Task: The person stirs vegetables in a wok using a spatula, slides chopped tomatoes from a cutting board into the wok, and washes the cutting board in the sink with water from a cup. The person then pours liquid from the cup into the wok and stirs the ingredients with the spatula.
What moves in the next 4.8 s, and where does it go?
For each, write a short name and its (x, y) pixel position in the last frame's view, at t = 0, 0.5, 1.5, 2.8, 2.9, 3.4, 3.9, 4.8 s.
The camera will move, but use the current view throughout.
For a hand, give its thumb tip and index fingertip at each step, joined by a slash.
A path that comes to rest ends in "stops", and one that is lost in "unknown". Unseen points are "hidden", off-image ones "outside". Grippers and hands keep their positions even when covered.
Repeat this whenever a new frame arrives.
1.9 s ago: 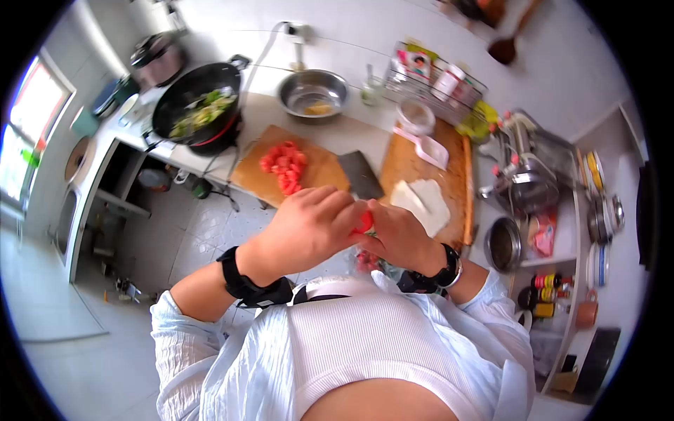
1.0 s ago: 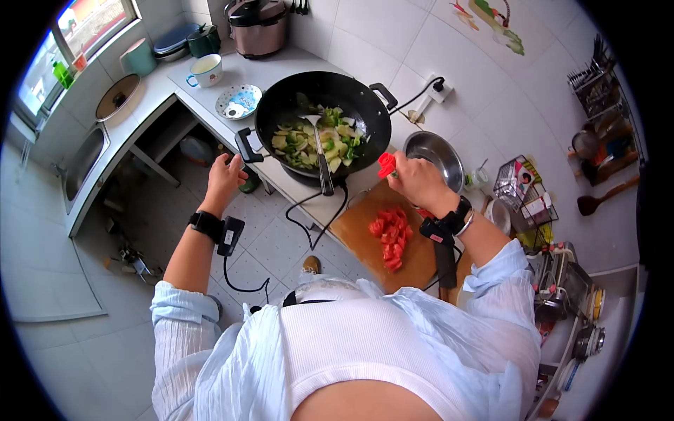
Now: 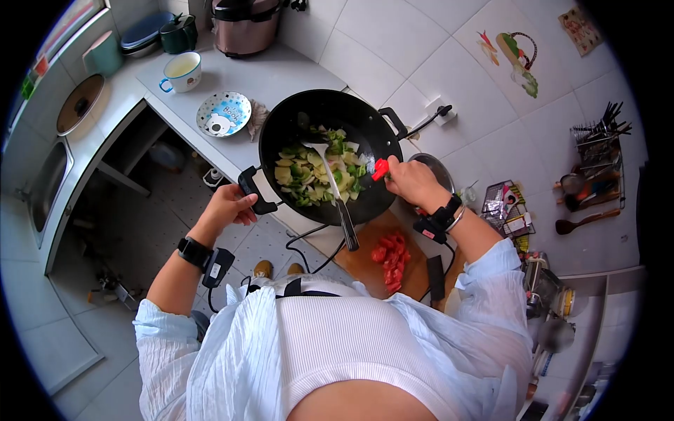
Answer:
sauce bottle with red cap: (404, 183) (404, 180) (452, 262) (507, 358) stops
left hand: (257, 194)/(254, 201) (256, 193)/(254, 200) (253, 188)/(247, 201) (426, 287)/(413, 294) (428, 286)/(415, 293) (425, 284)/(417, 294) (292, 327)/(290, 347) (261, 184)/(242, 181)
right hand: (391, 182)/(400, 171) (389, 180)/(396, 168) (472, 244)/(476, 243) (516, 357)/(516, 361) (516, 356)/(517, 360) (522, 360)/(518, 359) (501, 365)/(501, 366) (344, 236)/(346, 207)

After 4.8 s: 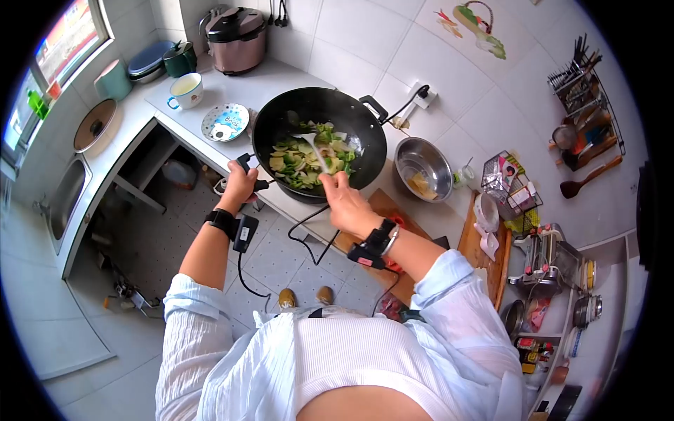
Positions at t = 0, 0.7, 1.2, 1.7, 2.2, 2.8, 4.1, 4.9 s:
metal spatula: (319, 158) (394, 173) (371, 132) (364, 150) (388, 148) (343, 158) (378, 169) (366, 182)
sliced green and yellow vegetables: (311, 156) (312, 156) (301, 144) (310, 153) (305, 155) (292, 150) (306, 156) (297, 147)
right hand: (329, 203)/(327, 175) (442, 182)/(424, 169) (389, 147)/(385, 134) (381, 159)/(377, 154) (420, 149)/(415, 147) (373, 170)/(362, 151) (406, 151)/(400, 155) (389, 162)/(390, 168)

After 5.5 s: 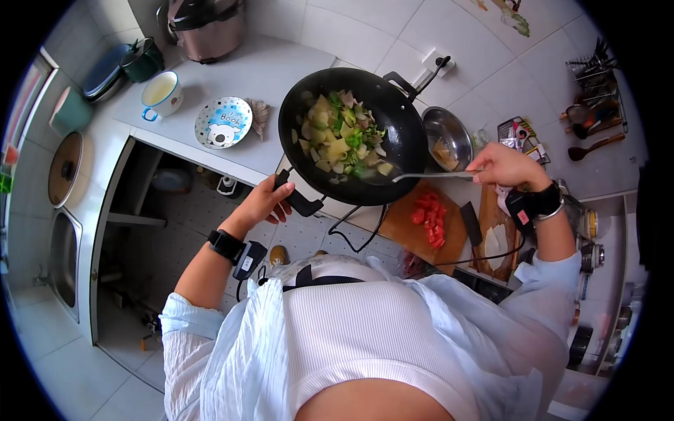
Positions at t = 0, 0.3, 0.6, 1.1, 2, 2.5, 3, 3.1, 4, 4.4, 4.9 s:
metal spatula: (428, 176) (394, 144) (389, 142) (399, 150) (374, 147) (417, 148) (403, 193) (410, 200) (405, 193) (406, 190) (396, 182)
right hand: (472, 178)/(466, 175) (422, 166)/(419, 153) (437, 173)/(421, 157) (441, 162)/(432, 153) (412, 150)/(403, 148) (480, 161)/(462, 148) (454, 225)/(438, 203) (459, 231)/(444, 210) (458, 224)/(441, 204) (457, 220)/(442, 200) (451, 210)/(435, 190)

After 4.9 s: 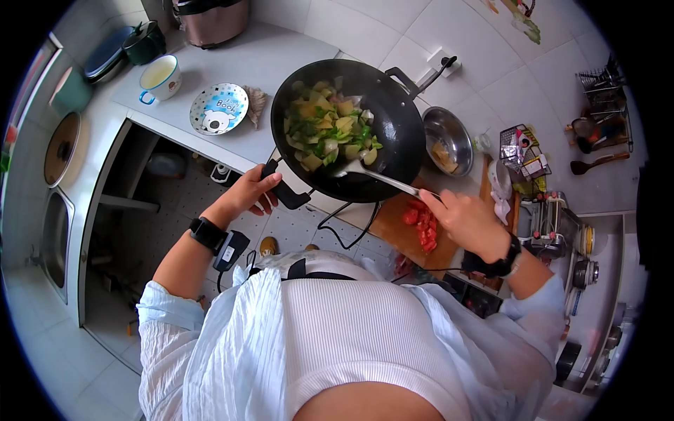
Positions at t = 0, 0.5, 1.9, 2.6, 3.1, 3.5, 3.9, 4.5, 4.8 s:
metal spatula: (388, 180) (376, 172) (382, 104) (419, 193) (420, 113) (425, 138) (392, 138) (372, 139) (399, 141)
sliced green and yellow vegetables: (330, 126) (329, 125) (336, 142) (331, 153) (330, 132) (333, 132) (325, 143) (315, 134) (319, 140)
right hand: (444, 213)/(428, 192) (433, 198)/(412, 181) (438, 139)/(419, 119) (492, 213)/(471, 192) (465, 135)/(459, 125) (457, 142)/(456, 147) (438, 163)/(433, 150) (410, 155)/(404, 152) (451, 166)/(446, 149)

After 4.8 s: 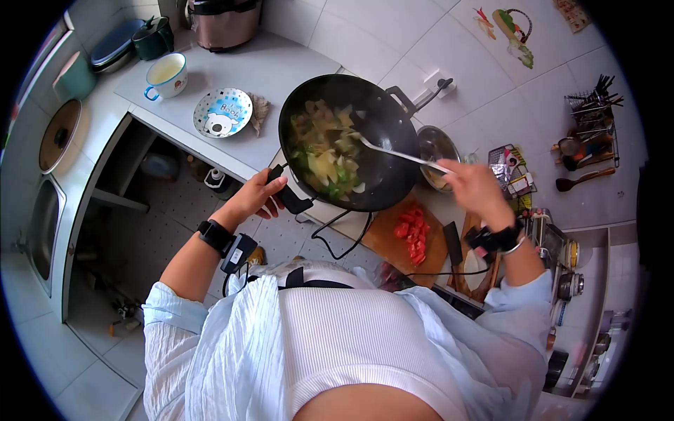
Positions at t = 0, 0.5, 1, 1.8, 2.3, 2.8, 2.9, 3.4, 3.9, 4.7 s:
metal spatula: (400, 155) (378, 160) (432, 161) (408, 182) (395, 147) (427, 164) (426, 173) (377, 161) (374, 152) (404, 121)
sliced green and yellow vegetables: (325, 149) (323, 150) (331, 151) (338, 139) (333, 133) (336, 149) (335, 150) (325, 143) (335, 153) (337, 152)
right hand: (447, 179)/(443, 164) (412, 175)/(406, 171) (471, 165)/(470, 163) (451, 204)/(437, 203) (420, 177)/(418, 165) (467, 181)/(459, 169) (469, 183)/(461, 180) (412, 194)/(407, 176) (424, 174)/(415, 158) (434, 153)/(427, 133)

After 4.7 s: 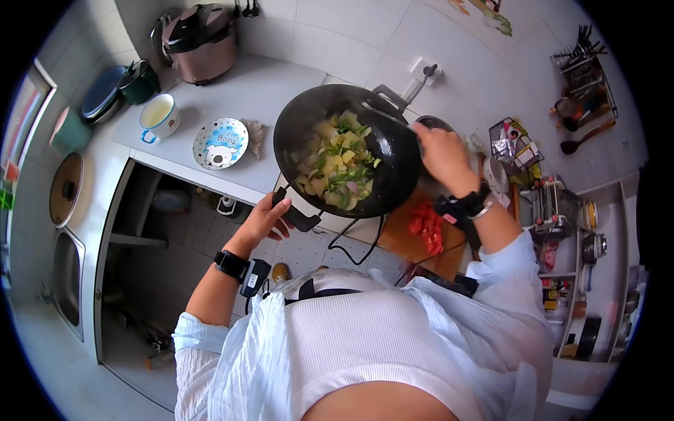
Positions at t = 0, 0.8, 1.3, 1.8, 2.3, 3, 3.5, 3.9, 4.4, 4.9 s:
metal spatula: (394, 119) (363, 183) stops
cleaver with wooden handle: (471, 234) (471, 234) (475, 236) (482, 224) (475, 208) stops
small wooden cutting board: (421, 235) (421, 235) (421, 235) (421, 235) (421, 235) (420, 237) (426, 247) (465, 251) (444, 223) (393, 178)
chopped tomatoes: (427, 226) (427, 226) (427, 226) (427, 226) (427, 226) (423, 231) (431, 241) (477, 248) (457, 218) (384, 148)
left hand: (289, 198)/(289, 205) (291, 244)/(292, 242) (361, 246)/(359, 247) (376, 243)/(369, 241) (366, 241)/(361, 235) (375, 243)/(377, 229) (385, 248)/(379, 243) (437, 272)/(432, 257) (398, 274)/(391, 245) (298, 185)/(307, 188)
right hand: (429, 146)/(418, 127) (416, 282)/(416, 275) (476, 264)/(484, 258) (478, 248)/(484, 245) (475, 255)/(475, 255) (444, 282)/(439, 278) (455, 294)/(451, 284) (498, 303)/(493, 289) (507, 266)/(493, 253) (484, 196)/(465, 195)

